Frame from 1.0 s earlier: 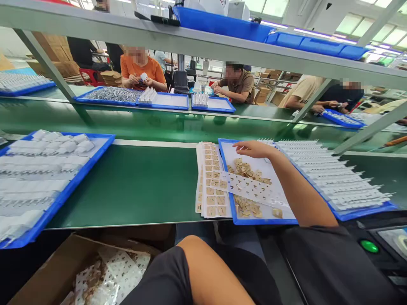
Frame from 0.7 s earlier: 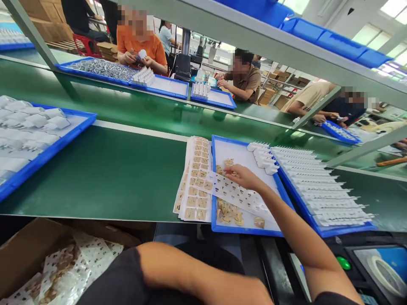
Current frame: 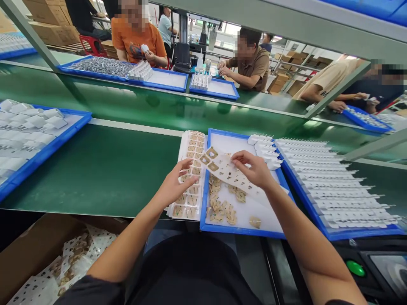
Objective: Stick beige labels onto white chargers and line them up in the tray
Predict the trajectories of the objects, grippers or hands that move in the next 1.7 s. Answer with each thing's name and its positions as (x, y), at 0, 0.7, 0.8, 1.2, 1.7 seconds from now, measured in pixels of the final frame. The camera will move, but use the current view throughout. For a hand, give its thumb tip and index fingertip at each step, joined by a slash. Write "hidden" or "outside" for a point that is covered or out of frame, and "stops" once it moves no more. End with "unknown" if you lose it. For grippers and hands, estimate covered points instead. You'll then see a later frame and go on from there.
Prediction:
white backing strip with beige labels: (233, 175) (246, 218) (240, 215) (229, 216) (232, 203)
small beige label: (213, 167) (233, 198) (230, 199) (223, 203) (255, 195)
left hand: (196, 175)/(193, 160) (232, 199)/(229, 196) (231, 199)/(228, 195) (229, 188)/(221, 197) (219, 151)/(211, 157)
right hand: (234, 160)/(231, 160) (262, 208)/(260, 194) (247, 204)/(244, 194) (232, 198)/(228, 196) (257, 199)/(255, 197)

